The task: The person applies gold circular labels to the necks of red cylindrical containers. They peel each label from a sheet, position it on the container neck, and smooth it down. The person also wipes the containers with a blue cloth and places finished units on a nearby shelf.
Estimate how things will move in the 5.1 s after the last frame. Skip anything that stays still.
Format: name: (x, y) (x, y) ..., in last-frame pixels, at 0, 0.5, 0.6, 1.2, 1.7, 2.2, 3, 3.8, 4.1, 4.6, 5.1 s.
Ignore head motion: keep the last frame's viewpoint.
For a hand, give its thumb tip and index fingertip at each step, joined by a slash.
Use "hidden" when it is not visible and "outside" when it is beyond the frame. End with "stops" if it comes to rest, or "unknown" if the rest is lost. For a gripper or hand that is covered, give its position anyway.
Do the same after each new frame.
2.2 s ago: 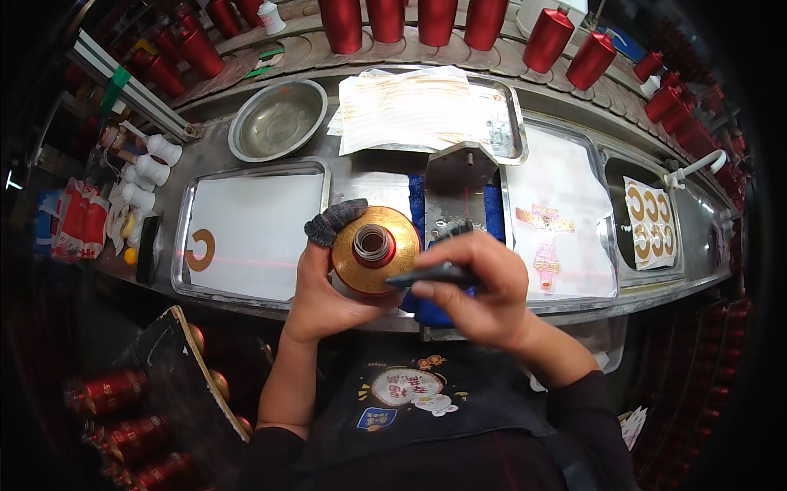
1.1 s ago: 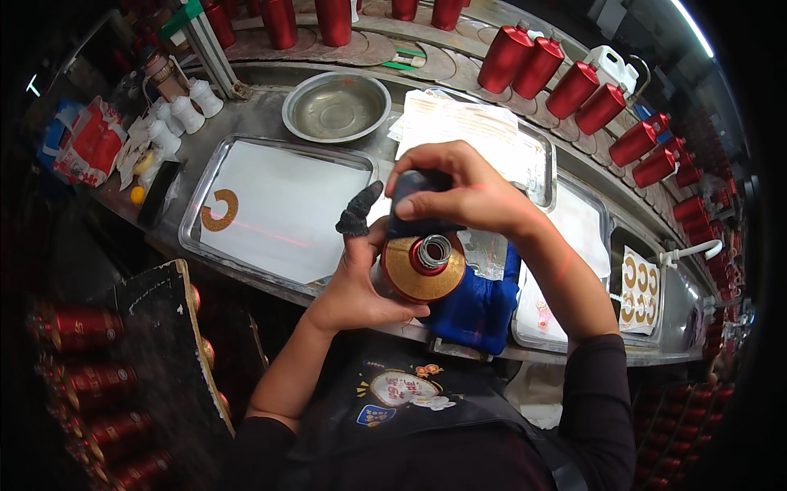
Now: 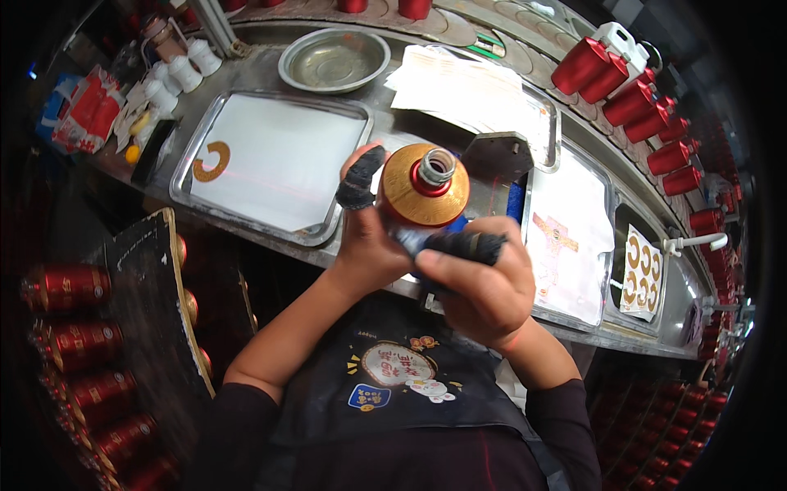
red bottle with gold shoulder: (421, 196) (499, 240) (499, 259) (499, 225) (503, 216) stops
dark blue scraper: (433, 277) (508, 288) (516, 289) (517, 307) (517, 321) (517, 314) (638, 229) (493, 341) (493, 335) (508, 330) (512, 340)
thin gold strip decal: hidden hidden hidden hidden hidden hidden hidden (467, 278) (469, 272) (481, 273) (491, 277)
left hand: (446, 237)/(389, 157) (516, 224)/(471, 162) (525, 240)/(481, 191) (506, 200)/(448, 159) (398, 46)/(378, 29) (392, 47)/(379, 32) (625, 146)/(625, 110) (442, 272)/(434, 218) (449, 262)/(437, 226) (461, 273)/(465, 203) (473, 268)/(448, 191)
right hand: (430, 263)/(416, 249) (508, 279)/(509, 257) (494, 299)/(511, 257) (493, 273)/(505, 238) (518, 268)/(526, 236) (518, 264)/(523, 237) (625, 190)/(610, 165) (484, 287)/(492, 291) (486, 278)/(494, 283) (501, 277)/(503, 281) (508, 285)/(511, 288)

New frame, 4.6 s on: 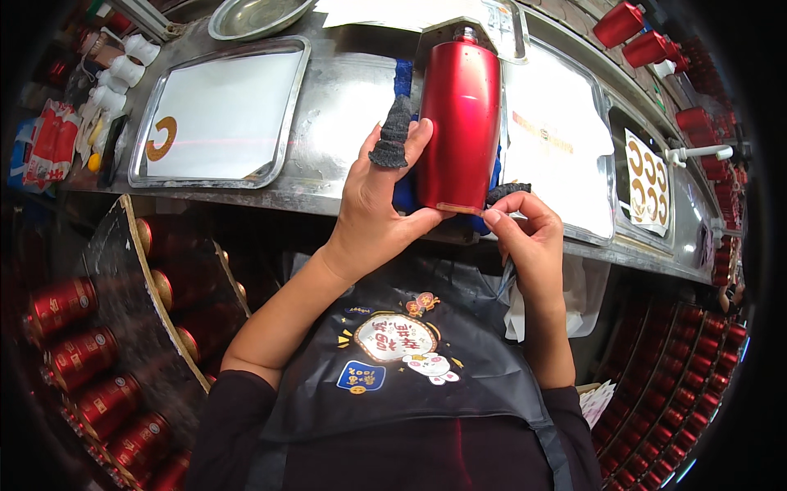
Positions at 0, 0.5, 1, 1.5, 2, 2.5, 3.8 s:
left hand: (439, 212)/(423, 126) (448, 203)/(403, 118) (410, 181)/(389, 117) (438, 197)/(399, 121) (433, 189)/(395, 120) (436, 197)/(397, 119) (410, 236)/(419, 208)

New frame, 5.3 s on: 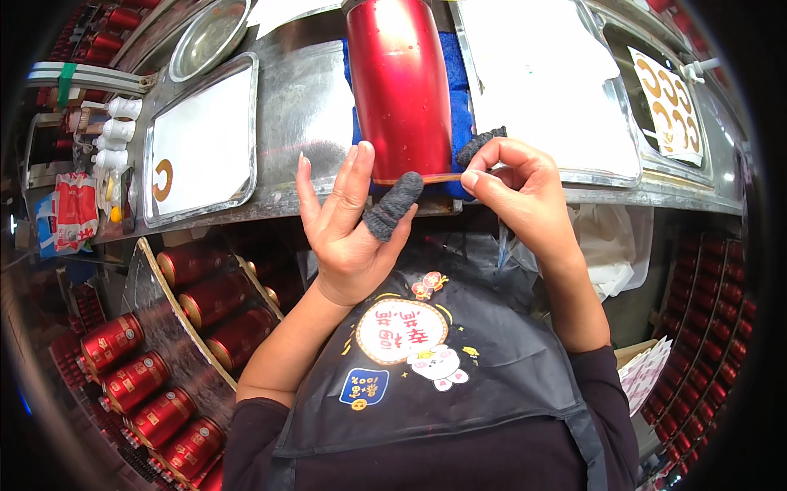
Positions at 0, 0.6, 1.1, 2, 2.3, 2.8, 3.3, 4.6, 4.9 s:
thin gold strip decal: (437, 178) (421, 181) (436, 179) (426, 183) (435, 180) (420, 181) (435, 182) (437, 178) (427, 179)
left hand: (398, 210)/(404, 183) (412, 201)/(381, 148) (401, 211)/(395, 185) (396, 215)/(377, 181) (398, 209)/(403, 187) (418, 189)/(396, 135) (400, 209)/(398, 184) (397, 204)/(400, 177) (424, 196)/(424, 185)

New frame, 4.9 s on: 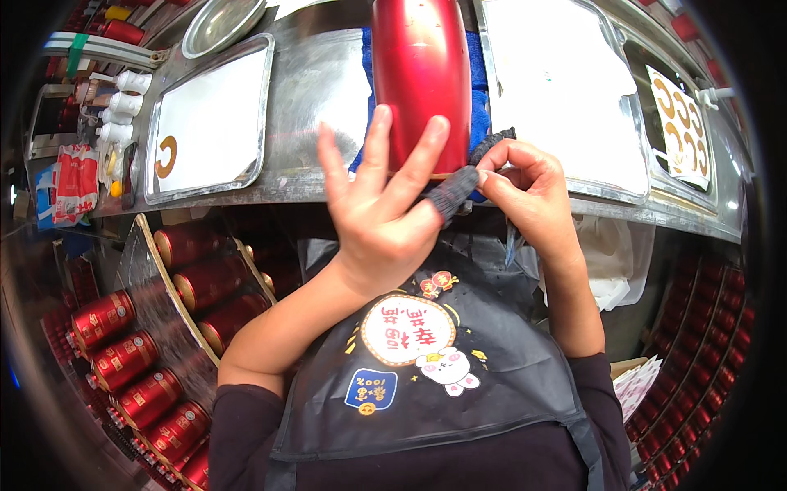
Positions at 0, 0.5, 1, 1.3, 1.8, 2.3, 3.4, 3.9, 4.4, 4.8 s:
dark blue scraper: (510, 243) (522, 260) (517, 248) (510, 245) (519, 259) (511, 243) (460, 255) (458, 276) (454, 263) (451, 252)
thin gold strip decal: (440, 176) (437, 181) (450, 176) (436, 175) (437, 181) (455, 175) (416, 180) (422, 177) (436, 179) (423, 179)
left hand: (436, 193)/(437, 181) (405, 206)/(385, 171) (406, 198)/(418, 175) (431, 187)/(452, 157) (401, 208)/(383, 174) (407, 197)/(424, 174) (403, 205)/(400, 177) (411, 175)/(390, 123) (397, 206)/(385, 175) (402, 204)/(393, 169)
right hand: (473, 177)/(481, 179) (481, 186)/(491, 192) (481, 177)/(488, 182) (475, 177)/(480, 181) (482, 185)/(490, 189) (478, 174)/(483, 178) (432, 172)/(473, 156) (455, 195)/(465, 157) (410, 172)/(466, 127) (444, 172)/(466, 133)

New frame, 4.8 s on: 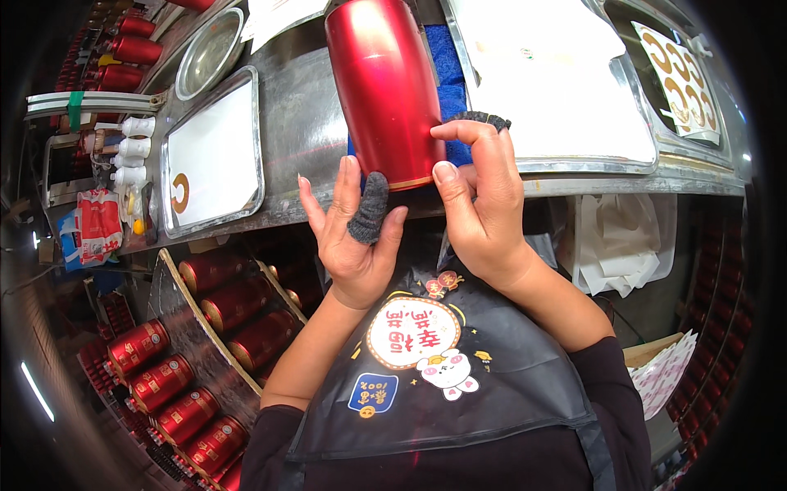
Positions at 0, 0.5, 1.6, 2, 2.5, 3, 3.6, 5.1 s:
dark blue scraper: (444, 254) (445, 254) (461, 274) (466, 281) hidden hidden (486, 224) (618, 100)
thin gold strip decal: (411, 184) (410, 184) (398, 179) (409, 179) (433, 178) (431, 176) (406, 182) (410, 193)
cross-shaped gold lettering decal: hidden hidden hidden hidden hidden hidden (496, 66) (558, 38)
left hand: (399, 211)/(382, 179) (397, 215)/(379, 187) (403, 197)/(370, 147) (408, 178)/(366, 122) (410, 167)/(379, 117) (413, 173)/(377, 112) (407, 176)/(353, 114) (418, 189)/(381, 121)
right hand: (427, 174)/(441, 132) (428, 168)/(439, 131) (457, 217)/(439, 194) (461, 215)/(452, 193) (456, 220)/(414, 204) (441, 225)/(411, 201) (466, 209)/(458, 192) (603, 50)/(630, 47)

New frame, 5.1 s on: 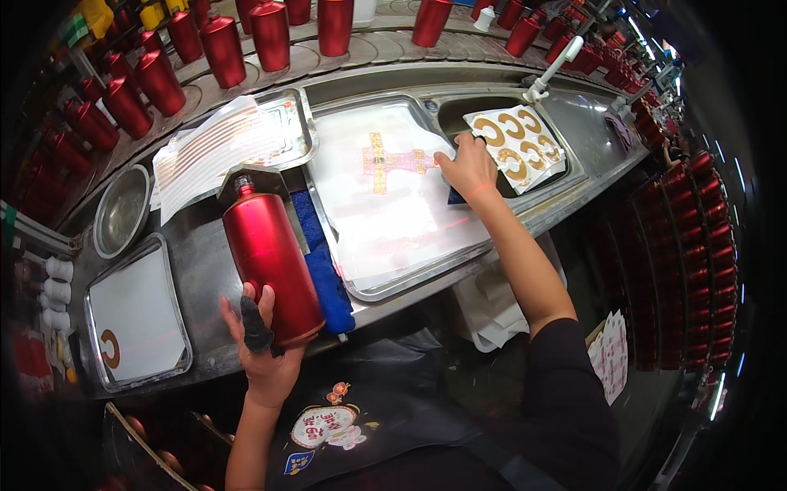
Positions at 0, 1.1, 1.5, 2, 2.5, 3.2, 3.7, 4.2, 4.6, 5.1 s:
red bottle with gold shoulder: (271, 263) (276, 262) (254, 274) (254, 274) (260, 273) (269, 267) (268, 271) stops
dark blue scraper: (456, 195) (457, 214) (367, 237) (344, 258) (349, 308) (375, 313) (361, 306) (369, 317) (367, 322) hidden
cross-shaped gold lettering decal: (398, 162) (384, 189) (301, 286) (278, 265) stops
left hand: (308, 331)/(269, 291) (318, 327)/(263, 280) (216, 323)/(224, 270) (269, 303)/(237, 259) (271, 315)/(228, 271) (281, 317)/(227, 267) (280, 308)/(237, 260) (269, 310)/(239, 261) (279, 312)/(244, 260) (301, 314)/(255, 255)
right hand: (437, 158)/(461, 142) (393, 151)/(400, 148) (266, 222)/(275, 203) (287, 213)/(281, 183) (287, 282)/(264, 215) (313, 307)/(312, 208) (299, 293)/(279, 221) (309, 302)/(295, 220) (315, 312)/(287, 235) (301, 304)/(276, 232)

